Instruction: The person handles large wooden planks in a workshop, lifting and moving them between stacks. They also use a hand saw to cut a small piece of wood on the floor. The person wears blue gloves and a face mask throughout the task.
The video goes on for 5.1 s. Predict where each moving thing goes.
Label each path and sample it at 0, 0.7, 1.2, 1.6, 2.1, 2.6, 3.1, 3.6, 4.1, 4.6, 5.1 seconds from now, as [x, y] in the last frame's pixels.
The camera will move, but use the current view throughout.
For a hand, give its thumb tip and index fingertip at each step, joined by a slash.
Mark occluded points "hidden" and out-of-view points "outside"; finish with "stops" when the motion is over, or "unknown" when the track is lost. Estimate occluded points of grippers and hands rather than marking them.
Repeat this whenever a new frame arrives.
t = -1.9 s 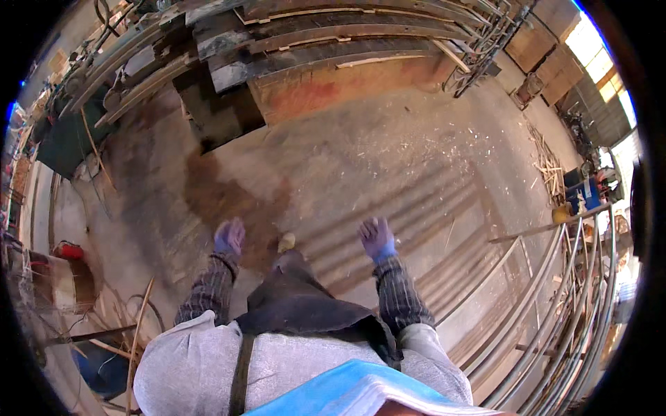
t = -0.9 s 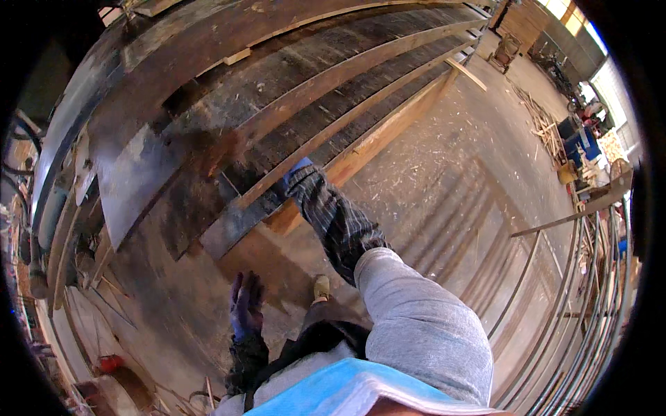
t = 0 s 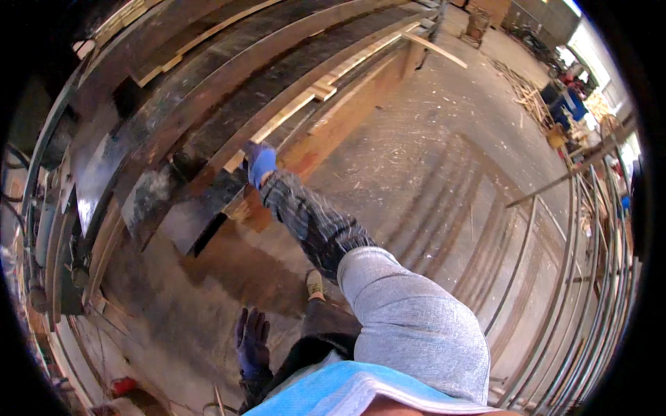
large glued wooden panel: [323, 85] [424, 193] [465, 229] [445, 223] [447, 239] [304, 190] [196, 113] [269, 126] [216, 100] [123, 70] [85, 64]
left hand: [248, 325]/[246, 310] [280, 251]/[290, 240] [241, 237]/[255, 230] [237, 227]/[256, 224] [246, 235]/[261, 231] [282, 258]/[302, 274] [155, 181]/[172, 184] [127, 128]/[142, 127] [142, 136]/[152, 138] [146, 151]/[156, 163] [118, 116]/[134, 119]
right hand: [248, 135]/[244, 142] [428, 322]/[417, 315] [455, 352]/[443, 344] [425, 317]/[417, 309] [432, 328]/[429, 325] [311, 316]/[325, 312] [202, 226]/[213, 214] [196, 195]/[202, 193] [212, 210]/[222, 208] [177, 185]/[183, 181] [158, 199]/[182, 194]

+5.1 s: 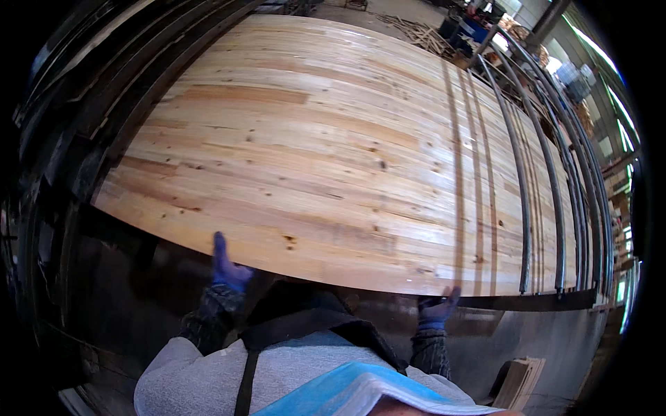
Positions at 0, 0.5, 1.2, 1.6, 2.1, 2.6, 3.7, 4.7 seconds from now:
large glued wooden panel: [349, 161] [330, 145] [254, 137] [266, 146] [239, 107] [207, 126] [208, 104] [208, 104]
large glued wooden panel: hidden [93, 41] [93, 41] [113, 32] [92, 16] hidden hidden hidden
left hand: [216, 235]/[238, 227] [178, 239]/[175, 215] [119, 197]/[130, 204] [147, 216]/[148, 218] [131, 203]/[134, 214] [135, 220]/[150, 226] [88, 201]/[87, 184] unknown
right hand: [458, 286]/[443, 273] [381, 272]/[368, 261] [234, 199]/[250, 193] [153, 28]/[152, 22] outside unknown

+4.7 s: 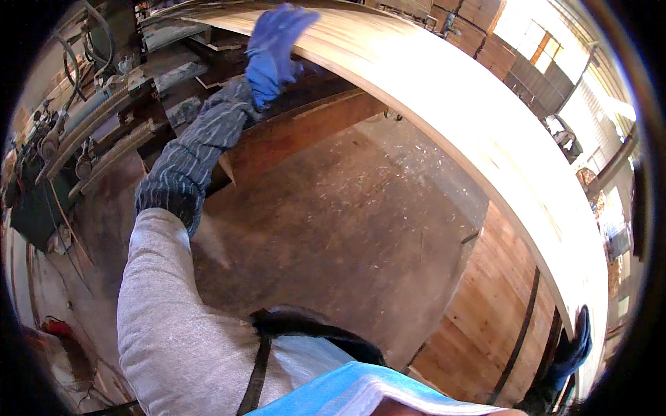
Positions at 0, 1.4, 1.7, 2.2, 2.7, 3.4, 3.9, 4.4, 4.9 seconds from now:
large glued wooden panel: [489, 307] [489, 307] [489, 307] [489, 307] [498, 314] [506, 288] stops
large glued wooden panel: [473, 109] [569, 246] [592, 288] [590, 308] [588, 300] [587, 290] [588, 251] stops
left hand: [322, 59]/[322, 19] [494, 207]/[525, 192] [557, 296]/[571, 289] [436, 331]/[437, 308] [421, 357]/[416, 355] [443, 303]/[441, 301] [291, 284]/[291, 283] [229, 346]/[227, 347] [232, 329]/[232, 331]
right hand: [571, 327]/[585, 311] [555, 310]/[573, 291] [561, 321]/[579, 303] [574, 359]/[585, 345] [568, 365]/[585, 347] [570, 363]/[586, 344] [536, 338]/[558, 353] [362, 304]/[379, 284] [339, 315]/[351, 299]

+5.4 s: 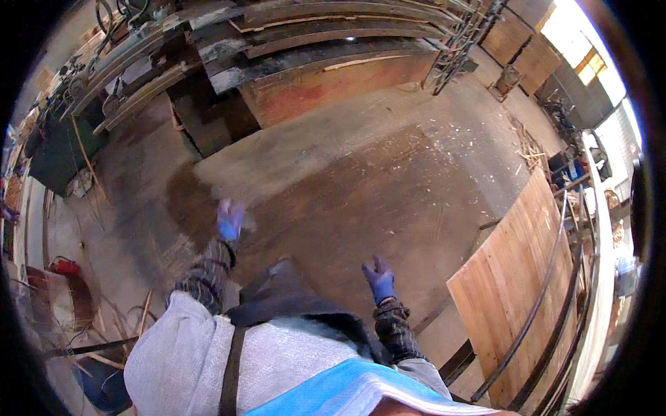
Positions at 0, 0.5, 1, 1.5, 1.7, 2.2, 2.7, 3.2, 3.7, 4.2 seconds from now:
large glued wooden panel: hidden hidden hidden hidden [333, 14] [339, 48] [317, 22] [294, 8] outside outside
left hand: [232, 204]/[232, 200] [227, 48]/[214, 35] [227, 36]/[219, 28] [235, 24]/[230, 24] [245, 29]/[245, 31] [236, 37]/[248, 45] [206, 27]/[212, 24] [233, 29]/[244, 45] [168, 27]/[177, 34] [167, 0]/[177, 3]
right hand: [361, 267]/[373, 257] [279, 52]/[280, 45] [248, 36]/[252, 34] [234, 30]/[236, 32] [251, 28]/[250, 31] [327, 91]/[318, 95] [393, 154]/[387, 136] [328, 103]/[341, 109] [190, 53]/[198, 49] [192, 1]/[194, 6]

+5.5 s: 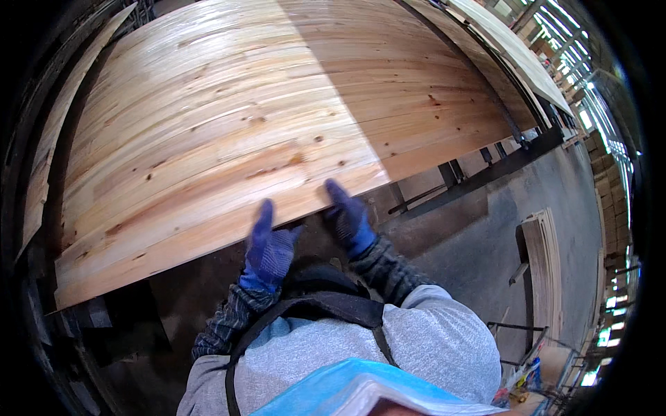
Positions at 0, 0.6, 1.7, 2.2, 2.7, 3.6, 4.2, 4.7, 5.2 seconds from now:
large glued wooden panel: [276, 109] [352, 124] [435, 137] [377, 156] [396, 154] [235, 254] stops
large glued wooden panel: [60, 120] [60, 120] [206, 43] [312, 21] [307, 44] [190, 80] [150, 93] [232, 98] [309, 73]
left hand: [277, 228]/[252, 205] [161, 251]/[150, 244] [345, 234]/[335, 206] [300, 220]/[284, 201] [247, 220]/[243, 207] [251, 224]/[264, 209] [161, 293]/[137, 288] [162, 209]/[100, 188] [424, 159]/[394, 111]
right hand: [328, 205]/[331, 184] [463, 156]/[463, 152] [196, 77]/[198, 60] [354, 61]/[355, 46] [446, 79]/[445, 73] [106, 219]/[73, 197] [237, 130]/[188, 116] [455, 120]/[437, 98] [480, 135]/[482, 105]

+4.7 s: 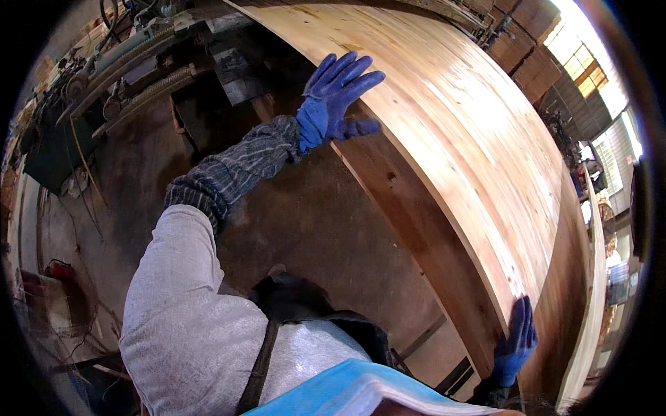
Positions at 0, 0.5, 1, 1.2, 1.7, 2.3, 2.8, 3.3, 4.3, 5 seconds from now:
large glued wooden panel: [473, 151] [496, 189] [512, 243] [526, 263] [523, 306] [513, 415] [513, 415] [513, 415] [513, 415] hidden
left hand: [377, 127]/[380, 74] [481, 309]/[505, 263] [431, 261]/[479, 239] [430, 252]/[473, 229] [447, 270]/[486, 271] [362, 377]/[383, 369] outside/[407, 414] outside outside outside
right hand: [511, 328]/[521, 302] [506, 360]/[532, 342] [498, 372]/[524, 360] [487, 355]/[514, 340] [482, 349]/[504, 340] outside outside outside outside outside

